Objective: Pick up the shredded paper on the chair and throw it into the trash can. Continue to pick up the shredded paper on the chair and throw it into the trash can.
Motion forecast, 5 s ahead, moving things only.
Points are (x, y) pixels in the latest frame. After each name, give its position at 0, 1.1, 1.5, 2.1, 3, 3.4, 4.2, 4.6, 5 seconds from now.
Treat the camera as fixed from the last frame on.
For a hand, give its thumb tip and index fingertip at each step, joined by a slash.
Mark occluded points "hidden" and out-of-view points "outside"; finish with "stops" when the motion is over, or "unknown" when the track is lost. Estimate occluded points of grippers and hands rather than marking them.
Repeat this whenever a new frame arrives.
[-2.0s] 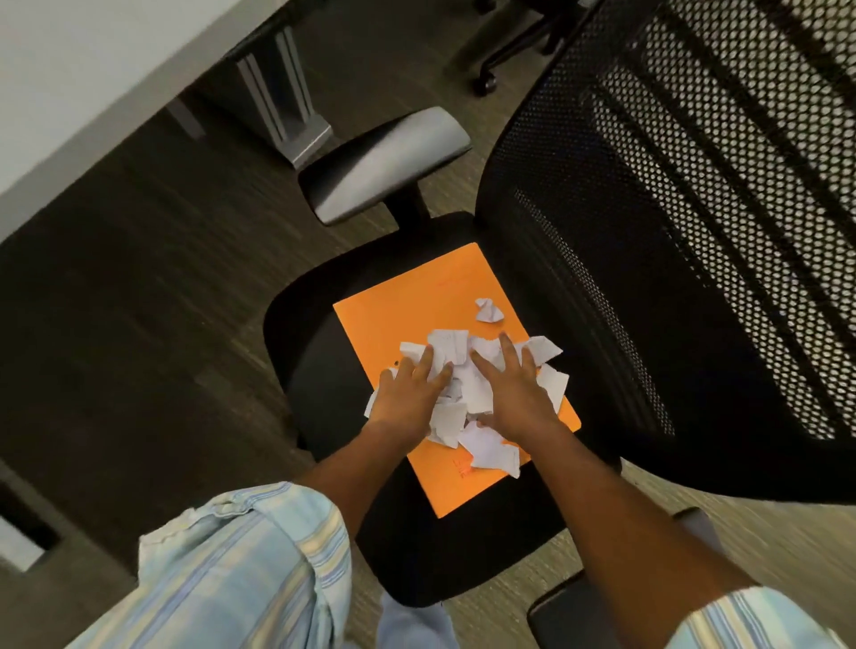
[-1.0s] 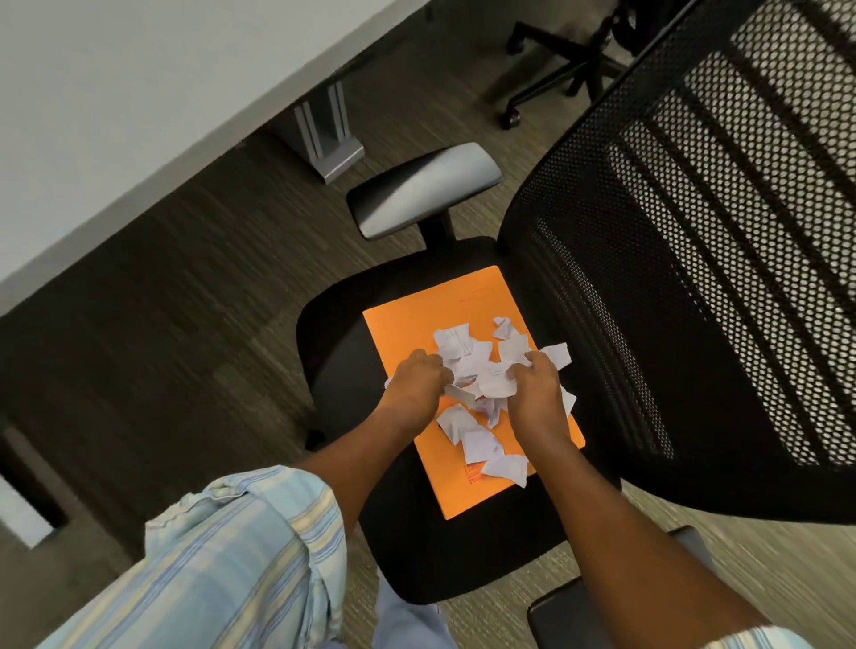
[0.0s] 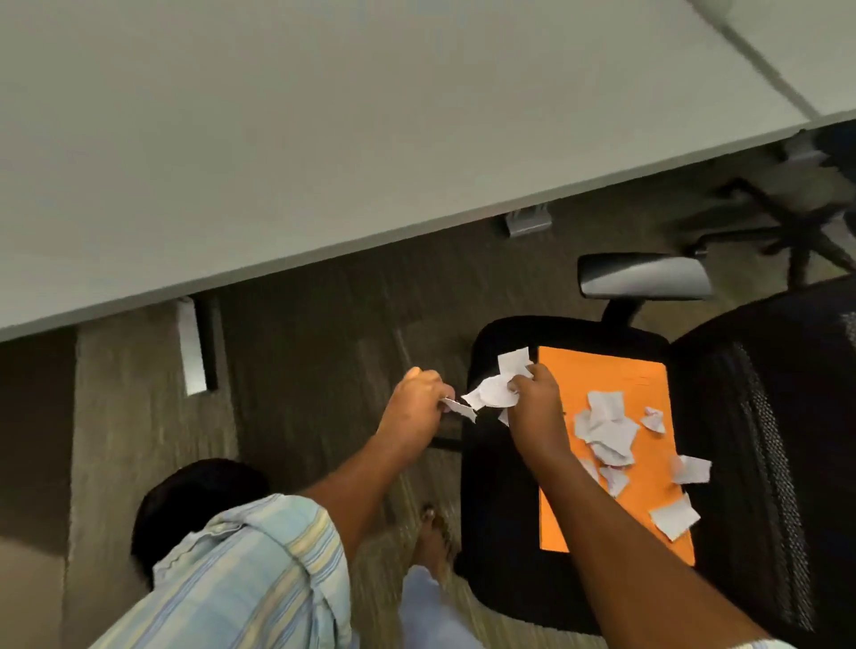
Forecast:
handful of white paper scraps: (455, 407) (125, 530) (133, 563) (152, 544) (163, 499) hidden hidden hidden hidden
handful of white paper scraps: (502, 381) (162, 494) (156, 526) (166, 519) (174, 505) hidden hidden hidden hidden
left hand: (437, 400)/(448, 410) (112, 546)/(115, 537) (134, 553)/(122, 562) (148, 538)/(144, 549) (157, 498)/(162, 517) (187, 490)/(195, 498) (331, 422)/(319, 411) (475, 421)/(466, 389) (580, 432)/(561, 392)
right hand: (515, 382)/(515, 369) (172, 492)/(177, 484) (175, 525)/(172, 519) (176, 550)/(169, 520) (184, 499)/(189, 485) (207, 479)/(216, 468) (371, 437)/(407, 391) (503, 453)/(563, 405) (569, 467)/(640, 429)

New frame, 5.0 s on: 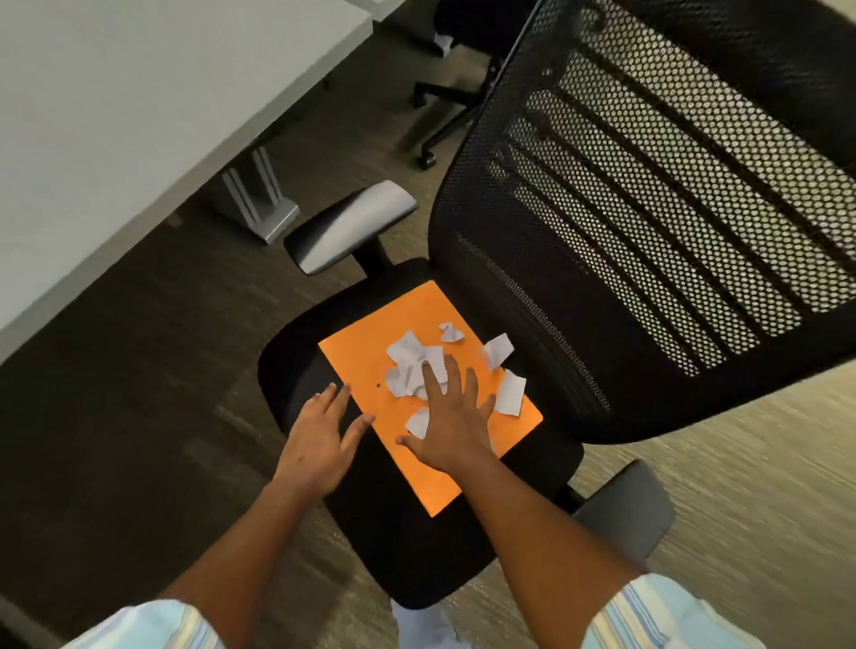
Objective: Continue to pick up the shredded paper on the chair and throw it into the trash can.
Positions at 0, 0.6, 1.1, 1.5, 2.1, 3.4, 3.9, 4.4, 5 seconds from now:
handful of white paper scraps: (413, 365) (413, 365) (413, 365) (419, 365) (409, 373) (366, 384) (275, 450) (177, 570) outside
handful of white paper scraps: (451, 332) (451, 332) (451, 332) (442, 339) (438, 368) (419, 376) (315, 408) (196, 514) outside
left hand: (368, 412)/(344, 381) (435, 394)/(420, 340) (428, 388)/(425, 346) (405, 387)/(417, 359) (394, 382)/(397, 378) (347, 395)/(344, 396) (233, 490)/(231, 480) outside/(94, 645) outside
right hand: (397, 439)/(426, 360) (448, 396)/(477, 333) (447, 405)/(448, 327) (434, 397)/(431, 340) (436, 372)/(436, 363) (420, 376)/(411, 370) (310, 426)/(307, 442) (166, 563)/(170, 572) outside

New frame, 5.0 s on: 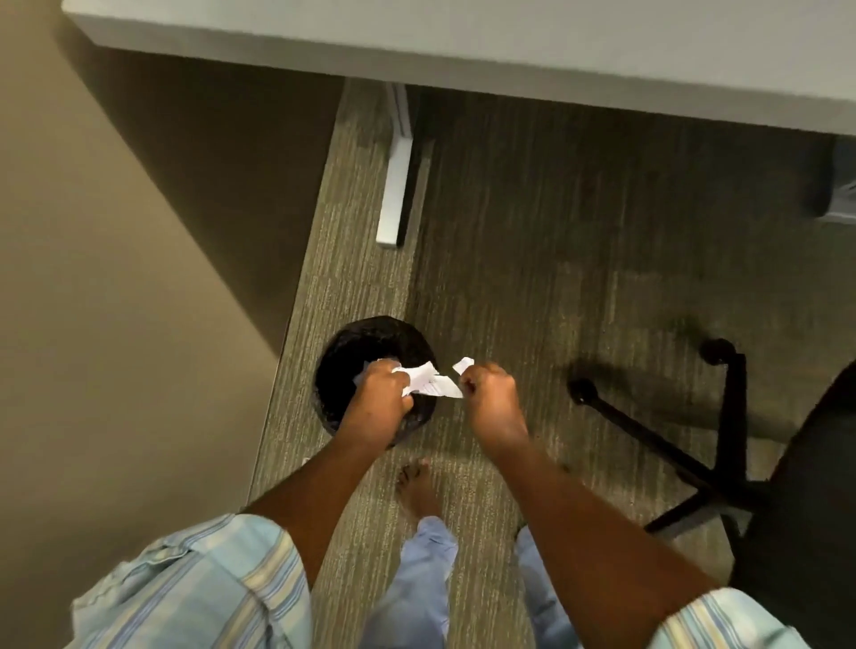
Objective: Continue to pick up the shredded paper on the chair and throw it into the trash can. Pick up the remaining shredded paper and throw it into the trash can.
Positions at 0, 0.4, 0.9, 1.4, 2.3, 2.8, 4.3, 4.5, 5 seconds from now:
handful of white paper scraps: (423, 381) (373, 393) (368, 392) (377, 385) stops
handful of white paper scraps: (464, 367) (398, 379) (389, 381) stops
left hand: (406, 397)/(404, 385) (351, 391)/(353, 384) (345, 392)/(349, 386) (360, 400)/(363, 383) (456, 363)/(440, 375) (596, 390)/(563, 390) outside outside outside
right hand: (473, 391)/(465, 395) (395, 389)/(390, 393) (382, 382)/(376, 391) (381, 386)/(375, 384) (479, 362)/(493, 363) (624, 397)/(640, 390) outside outside outside

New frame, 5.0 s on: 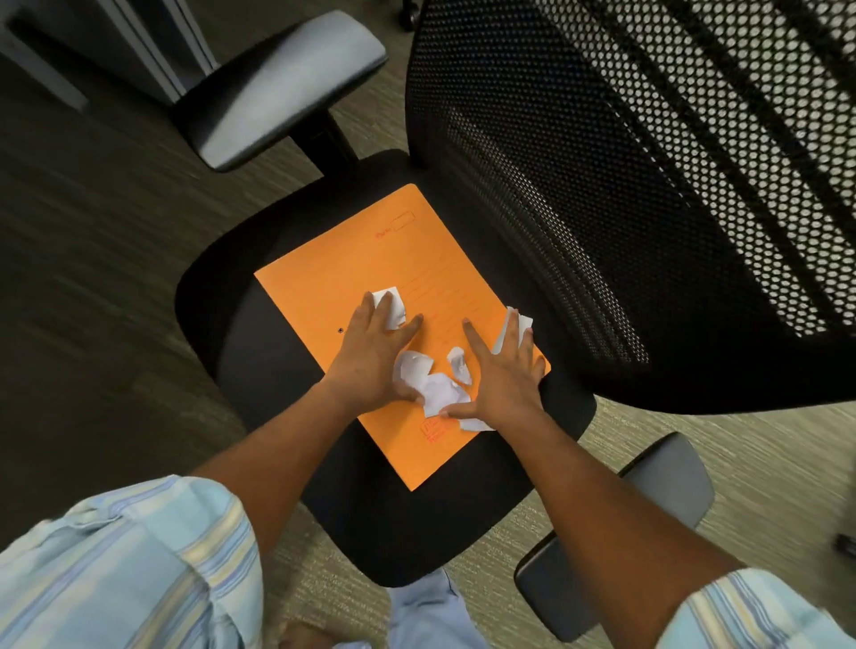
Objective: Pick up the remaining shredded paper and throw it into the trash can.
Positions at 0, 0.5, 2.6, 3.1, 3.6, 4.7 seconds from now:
handful of white paper scraps: (416, 373) (415, 362) hidden (316, 406) (192, 484) outside
handful of white paper scraps: (512, 332) (458, 342) (466, 405) (401, 394) (293, 430) outside
left hand: (426, 393)/(414, 311) (404, 365)/(403, 324) unknown
right hand: (439, 410)/(470, 319) (431, 372)/(437, 334) (457, 411)/(448, 416) (372, 397)/(366, 406) (240, 477)/(231, 478) outside

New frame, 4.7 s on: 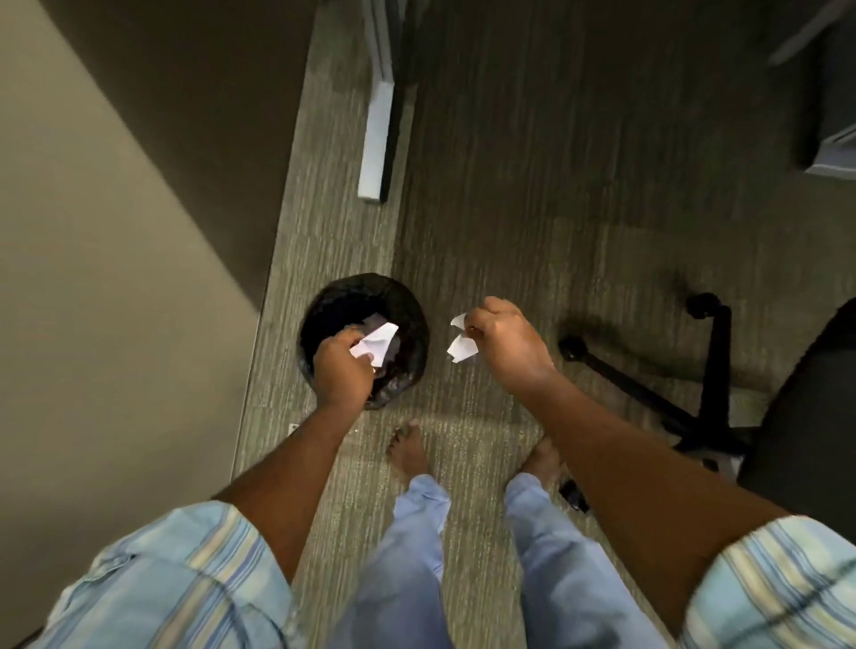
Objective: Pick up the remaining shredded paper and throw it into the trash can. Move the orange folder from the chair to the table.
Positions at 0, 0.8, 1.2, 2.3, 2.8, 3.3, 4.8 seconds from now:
handful of white paper scraps: (376, 344) (349, 356) (360, 341) (360, 341) (360, 341) (360, 341) hidden
handful of white paper scraps: (463, 341) (385, 339) (370, 340) (370, 340) (370, 340) (370, 340) hidden
left hand: (368, 356)/(363, 336) (336, 357)/(319, 351) (325, 351)/(317, 345) (464, 311)/(457, 329) (693, 357)/(649, 308) outside/(850, 366) outside
right hand: (471, 333)/(471, 332) (369, 327)/(367, 306) (350, 346)/(356, 342) (507, 328)/(525, 321) (729, 392)/(770, 377) outside outside

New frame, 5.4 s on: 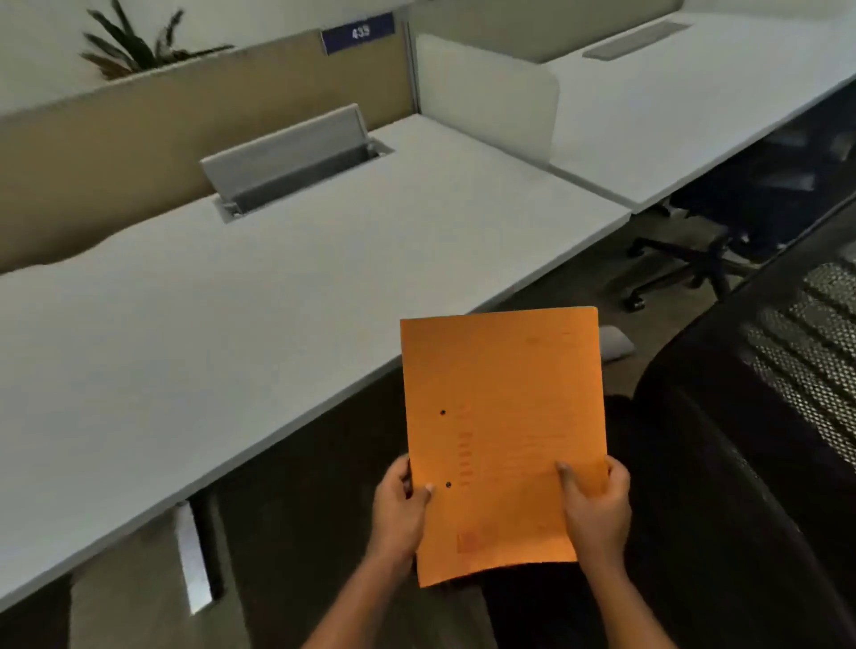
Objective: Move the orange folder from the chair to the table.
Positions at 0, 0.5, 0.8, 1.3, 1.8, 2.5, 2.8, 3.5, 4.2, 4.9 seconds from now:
orange folder: (506, 442) (348, 348) (278, 321) (100, 241) outside (56, 217) (97, 215) (151, 243) (158, 237) (156, 234)
left hand: (431, 482)/(433, 457) (262, 409)/(250, 382) (168, 391)/(155, 374) outside outside outside (16, 261)/(13, 249) (98, 282)/(97, 279) (111, 277)/(103, 275) (107, 263)/(98, 263)
right hand: (561, 462)/(600, 456) (416, 347)/(460, 319) (339, 317)/(391, 283) (170, 226)/(231, 191) (72, 227)/(102, 175) (138, 222)/(158, 194) (168, 216)/(186, 195) (205, 236)/(221, 224) (204, 237)/(223, 225) (194, 246)/(202, 237)

